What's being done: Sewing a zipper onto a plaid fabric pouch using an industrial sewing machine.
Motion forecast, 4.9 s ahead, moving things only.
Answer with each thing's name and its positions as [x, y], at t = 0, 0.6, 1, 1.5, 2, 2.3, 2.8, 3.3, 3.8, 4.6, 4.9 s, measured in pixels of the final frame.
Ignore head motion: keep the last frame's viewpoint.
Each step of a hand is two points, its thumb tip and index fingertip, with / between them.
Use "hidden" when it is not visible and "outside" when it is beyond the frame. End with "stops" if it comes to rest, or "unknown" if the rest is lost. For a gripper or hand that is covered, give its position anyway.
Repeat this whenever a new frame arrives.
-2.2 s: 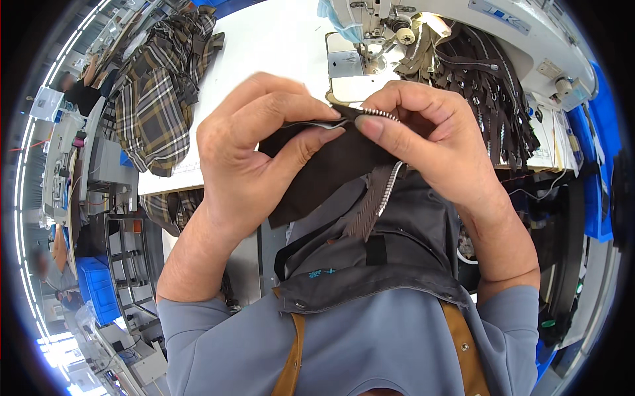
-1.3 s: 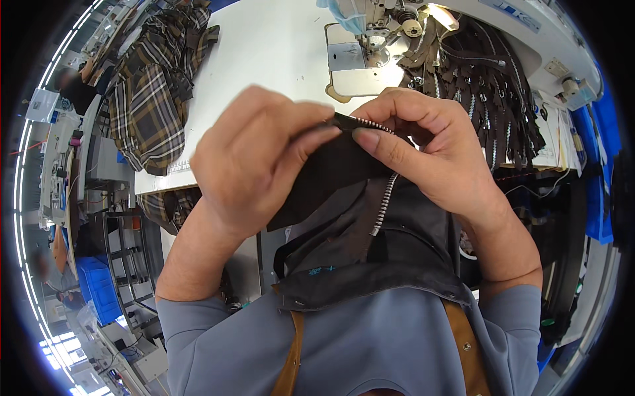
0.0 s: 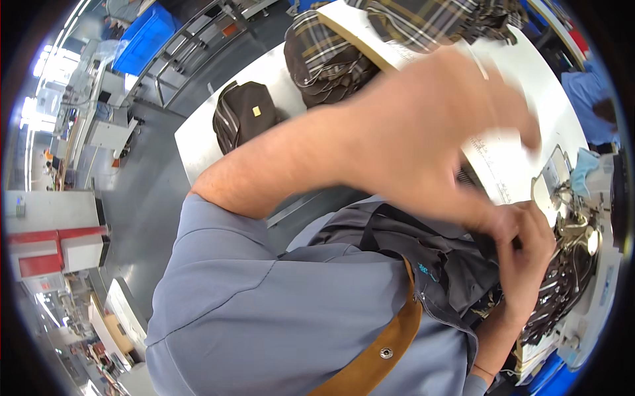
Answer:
dark brown fabric panel with zipper: [478, 213] [448, 277] [449, 281] [405, 148] [253, 119] [252, 124] [257, 97] stops
brown zipper with metal teeth: [577, 265] [577, 265] [577, 265] [577, 265] [577, 265] [577, 265] [577, 265] [577, 265] [578, 265] [522, 254] [555, 224]
left hand: [497, 207]/[511, 149] [437, 286]/[447, 267] [432, 296]/[446, 278] [374, 134]/[382, 123] [247, 108]/[223, 94] [280, 124]/[263, 104] [419, 41]/[424, 30] [496, 271]/[527, 256] [516, 278]/[549, 260] [536, 199]/[544, 206] [541, 209]/[557, 213]
right hand: [496, 223]/[506, 213] [459, 219]/[466, 222] [509, 242]/[505, 246] [522, 263]/[516, 265] [518, 254]/[512, 258] [512, 255]/[508, 261] [516, 250]/[515, 253] [556, 290]/[561, 293] [552, 278]/[558, 280] [511, 291]/[518, 274] [545, 228]/[538, 221]

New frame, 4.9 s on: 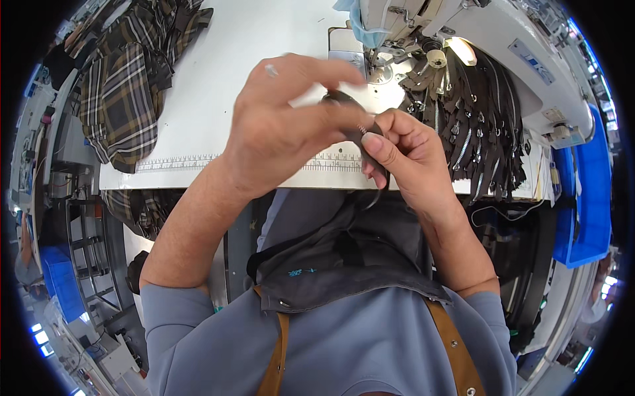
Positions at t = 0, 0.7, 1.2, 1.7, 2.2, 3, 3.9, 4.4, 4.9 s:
brown zipper with metal teeth: [365, 129] [379, 157] [370, 150] [386, 141] [388, 143] [387, 141] [410, 139] stops
plaid fabric pouch panel: [121, 109] [121, 109] [121, 109] [137, 108] [129, 112] [194, 144] [316, 169] stops
left hand: [339, 133]/[354, 115] [354, 178]/[374, 145] [381, 122]/[375, 103] [130, 66]/[120, 63] [121, 57]/[118, 58] [198, 108]/[203, 91] [334, 93]/[349, 90] [356, 112]/[347, 101] [359, 115]/[349, 108]
right hand: [366, 140]/[356, 139] [382, 130]/[375, 165] [392, 149]/[382, 146] [388, 119]/[383, 127] [389, 119]/[384, 127] [383, 115]/[376, 122] [377, 122]/[379, 120] [370, 130]/[377, 122] [373, 132]/[377, 129]

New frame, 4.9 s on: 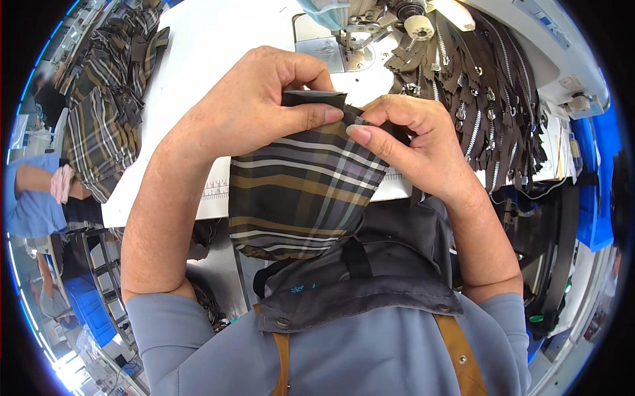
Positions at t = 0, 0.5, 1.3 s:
brown zipper with metal teeth: [399, 139] [402, 153] [403, 147]
right hand: [355, 135]/[362, 129] [366, 123]/[373, 128] [364, 126]/[377, 133]

